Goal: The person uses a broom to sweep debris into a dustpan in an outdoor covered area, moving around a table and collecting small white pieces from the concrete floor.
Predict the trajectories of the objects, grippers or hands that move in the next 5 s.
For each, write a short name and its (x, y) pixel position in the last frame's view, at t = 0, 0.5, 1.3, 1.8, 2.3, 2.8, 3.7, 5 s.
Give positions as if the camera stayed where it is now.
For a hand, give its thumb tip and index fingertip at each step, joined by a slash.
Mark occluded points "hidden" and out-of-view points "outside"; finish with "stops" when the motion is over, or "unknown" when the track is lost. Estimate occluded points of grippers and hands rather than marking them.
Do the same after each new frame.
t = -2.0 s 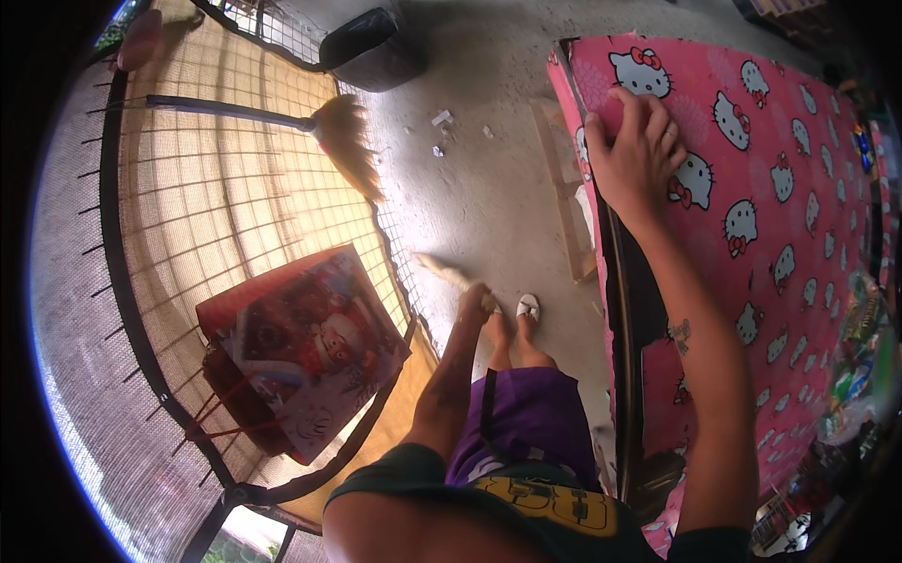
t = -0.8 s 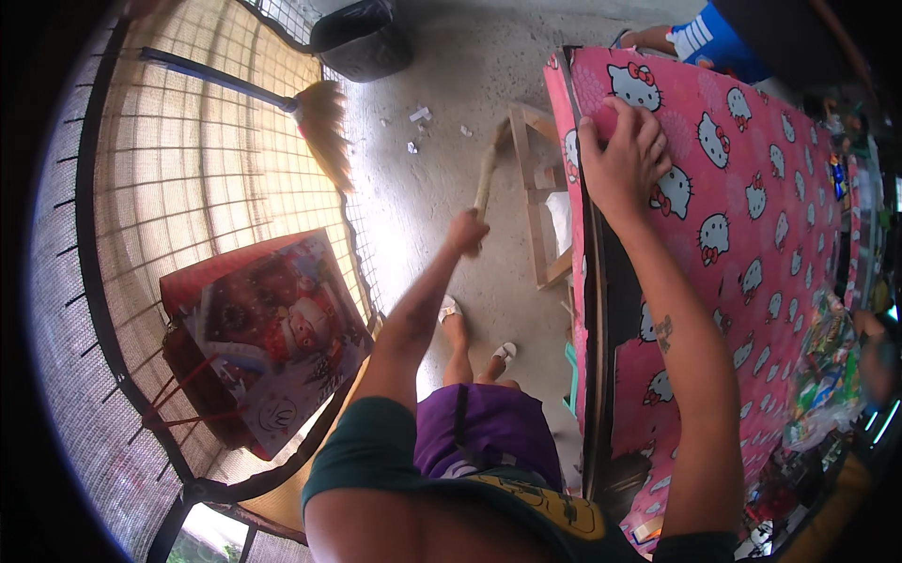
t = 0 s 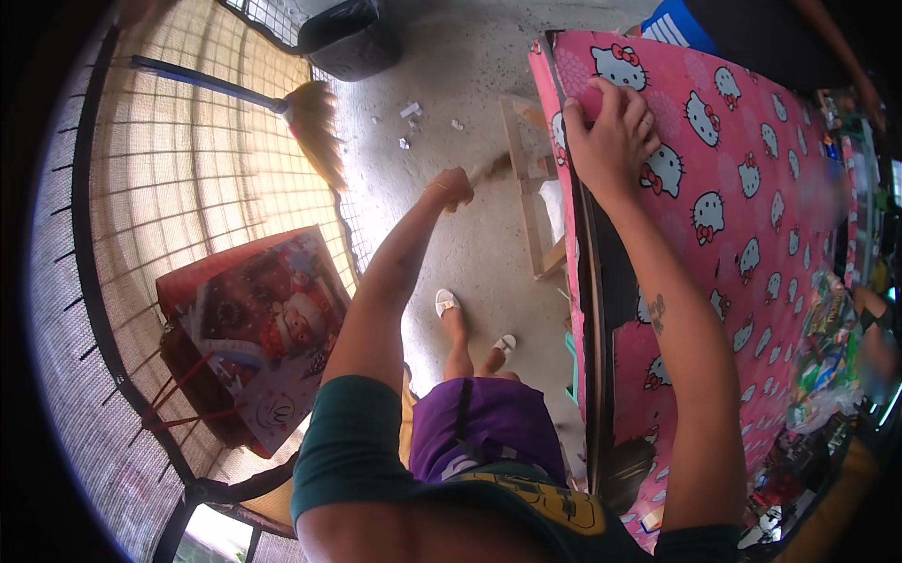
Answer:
short broom with pale wooden handle: (486, 173) (482, 309) (468, 233) (449, 317) (452, 301) (456, 305) (426, 320) (410, 242)
left hand: (465, 203)/(458, 197) (455, 353)/(451, 340) (460, 310)/(446, 287) (437, 354)/(424, 344) (438, 340)/(428, 336) (442, 341)/(432, 335) (411, 355)/(400, 352) (415, 309)/(396, 296)
right hand: (574, 107)/(602, 83) (574, 112)/(604, 88) (561, 96)/(595, 71) outside unknown

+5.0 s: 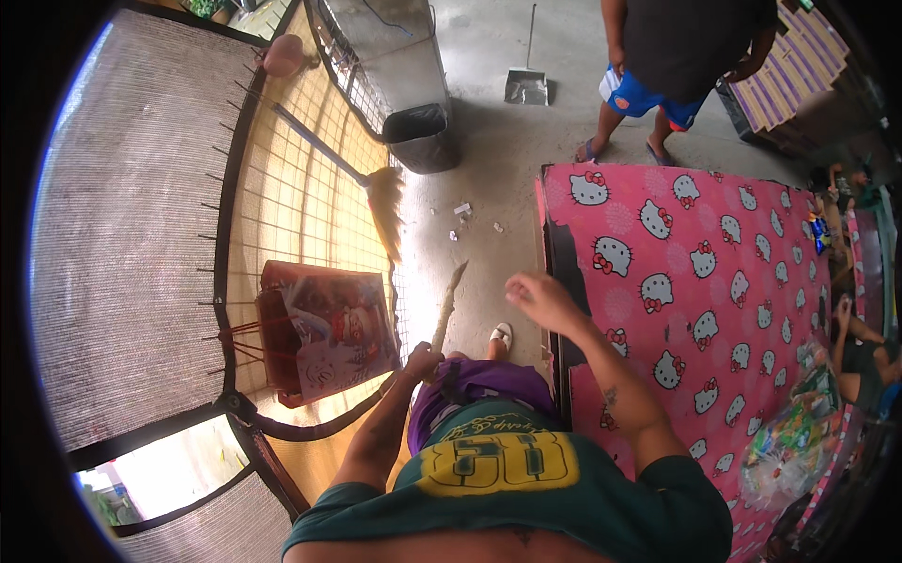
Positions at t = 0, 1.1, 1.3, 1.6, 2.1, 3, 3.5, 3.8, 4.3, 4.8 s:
short broom with pale wooden handle: (447, 307) (444, 296) (439, 299) (440, 308) (440, 303) (447, 306) (445, 308) (452, 311) (448, 310) (474, 315)
left hand: (440, 357)/(428, 346) (433, 339)/(425, 333) (435, 339)/(423, 337) (434, 341)/(423, 341) (434, 338)/(422, 338) (436, 339)/(424, 337) (433, 337)/(422, 339) (437, 339)/(423, 340) (434, 336)/(419, 334) (442, 333)/(428, 327)
right hand: (510, 297)/(513, 288) (538, 203)/(538, 187) (542, 205)/(541, 188) (542, 206)/(544, 197) (543, 202)/(546, 198) (542, 204)/(546, 201) (538, 203)/(542, 196) (551, 220)/(528, 192) (563, 228)/(532, 204) (666, 216)/(678, 208)

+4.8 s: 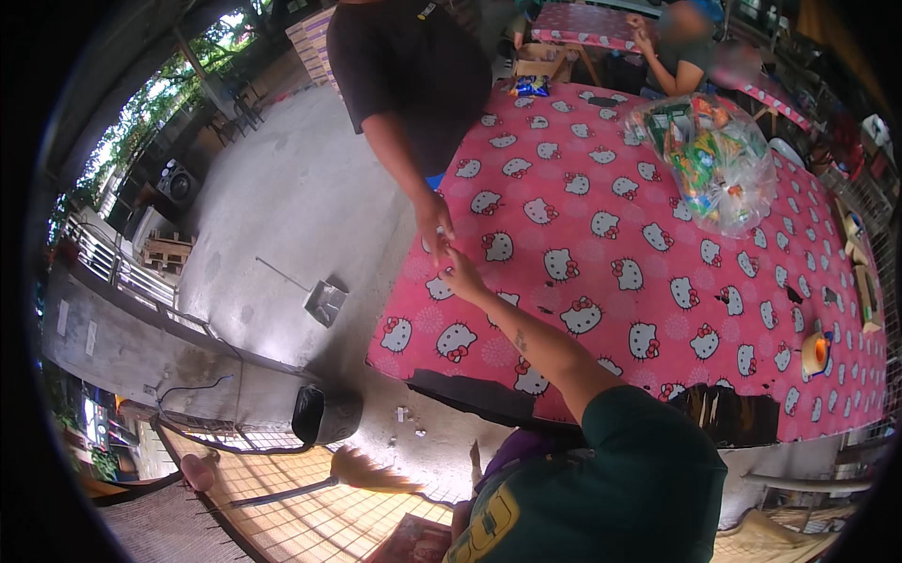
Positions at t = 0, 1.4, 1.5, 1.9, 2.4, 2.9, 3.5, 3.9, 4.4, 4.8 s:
short broom with pale wooden handle: (475, 463) (464, 477) (465, 475) (462, 468) (464, 471) (462, 470) (433, 462) (400, 472) (376, 485) (364, 462)
left hand: (478, 495)/(469, 503) (481, 497)/(477, 507) (481, 497)/(477, 506) (479, 494)/(475, 503) (475, 495)/(471, 503) (474, 497)/(470, 503) (452, 487)/(452, 487) (426, 473)/(422, 480) (398, 474)/(400, 477) (392, 469)/(396, 470)
right hand: (437, 282)/(435, 267) (447, 303)/(446, 301) (448, 302)/(447, 301) (448, 304)/(446, 301) (446, 304)/(446, 302) (446, 304)/(447, 302) (380, 356)/(376, 348) (349, 353)/(350, 348) (369, 347)/(371, 343) (367, 347)/(370, 343)

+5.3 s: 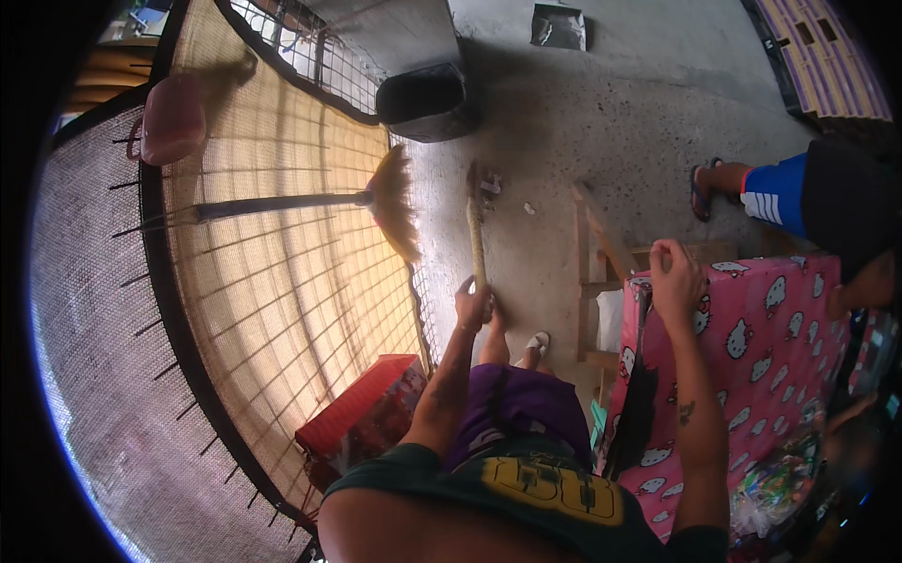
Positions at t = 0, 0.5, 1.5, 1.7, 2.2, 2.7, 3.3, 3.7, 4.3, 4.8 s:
short broom with pale wooden handle: (475, 232) (442, 247) (420, 271) (433, 242) (445, 252) (457, 258) (516, 295) (501, 352) (534, 362) (533, 371)
clear plastic bag of snacks: (775, 488) (775, 488) (775, 488) (775, 488) (775, 488) (775, 488) (775, 488) (780, 482) (777, 470) (773, 469)
left hand: (485, 288)/(473, 277) (465, 302)/(458, 296) (455, 317)/(442, 307) (456, 288)/(449, 281) (483, 280)/(478, 277) (492, 305)/(490, 302) (504, 327)/(502, 327) (501, 358)/(498, 358) (531, 368)/(527, 368) (534, 376)/(528, 374)
right hand: (657, 250)/(661, 248) (654, 249)/(658, 249) (656, 249)/(660, 248) (650, 247)/(653, 245) (650, 246)/(654, 245) (651, 252)/(655, 252) (709, 340)/(719, 335) (753, 496)/(756, 499) (763, 468)/(771, 462) (745, 494)/(748, 493)

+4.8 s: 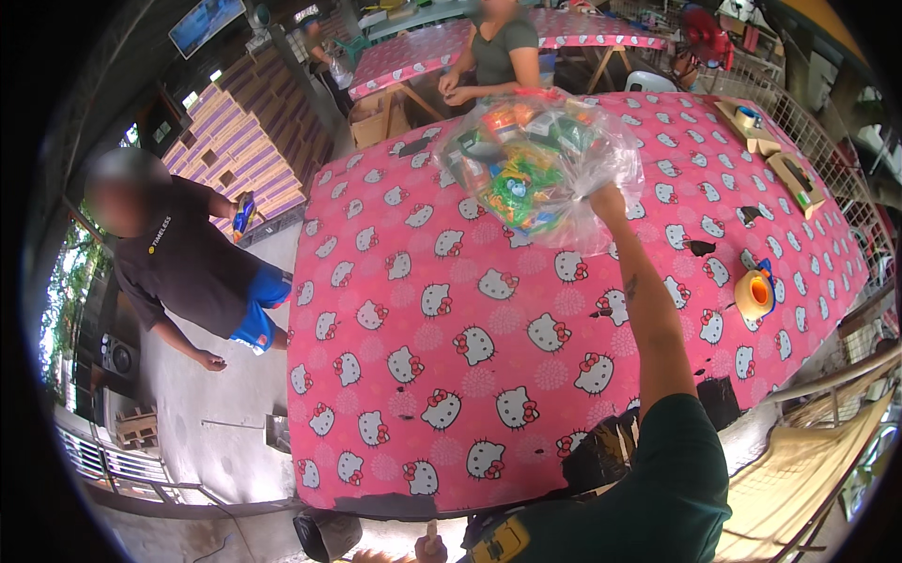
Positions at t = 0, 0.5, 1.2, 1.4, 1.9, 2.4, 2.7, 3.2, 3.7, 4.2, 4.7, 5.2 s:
short broom with pale wooden handle: (431, 531) (441, 534) (446, 532) (439, 537) (436, 537) (443, 531) (447, 530) (456, 533) (450, 530) (460, 534) (469, 544) (454, 540)
clear plastic bag of snacks: (540, 166) (539, 165) (553, 155) (551, 162) (543, 164) (536, 174) (516, 187) stops
strip of yellow snack packets: hidden hidden hidden hidden hidden (632, 220) (649, 167) (660, 177) (534, 185) (379, 275) (441, 294) (469, 238)
left hand: (437, 530)/(437, 532) (444, 532)/(443, 536) (454, 528)/(452, 532) (446, 534)/(443, 538) (447, 530)/(445, 535) (451, 535)/(448, 540) (454, 537)/(451, 542) (462, 540)/(459, 545) (466, 540)/(457, 542) (473, 544)/(467, 545) stops
right hand: (587, 191)/(590, 180) (581, 170)/(586, 160) (617, 163)/(629, 163) (618, 166)/(622, 160) (594, 167)/(601, 159) (646, 222)/(643, 211) (654, 161)/(656, 149) (706, 152)/(682, 114) (564, 192)/(549, 149) (426, 272)/(422, 240) (525, 261)/(527, 227) (607, 230)/(630, 208)

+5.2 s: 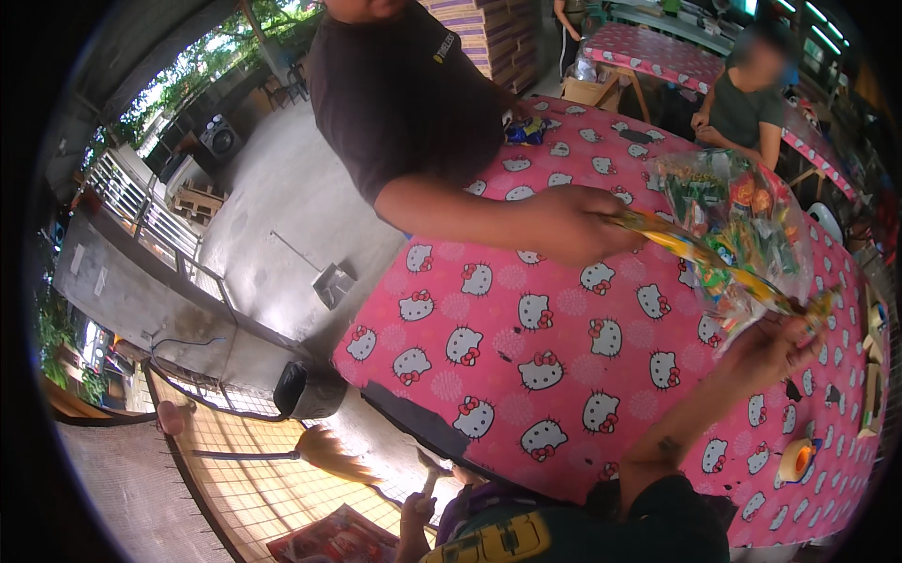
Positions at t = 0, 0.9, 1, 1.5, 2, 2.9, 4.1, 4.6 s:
short broom with pale wooden handle: (430, 480) (445, 488) (442, 489) (449, 476) (439, 475) (445, 480) (441, 473) (427, 466)
strip of yellow snack packets: (712, 260) (545, 190) (530, 196) hidden hidden hidden (486, 326) (488, 326)
right hand: (802, 330)/(820, 326) (561, 229)/(561, 218) (560, 228)/(559, 216) (535, 319)/(533, 315) (528, 319)/(526, 316) (527, 323)/(526, 318) (527, 320)/(527, 312) (508, 325)/(512, 318)

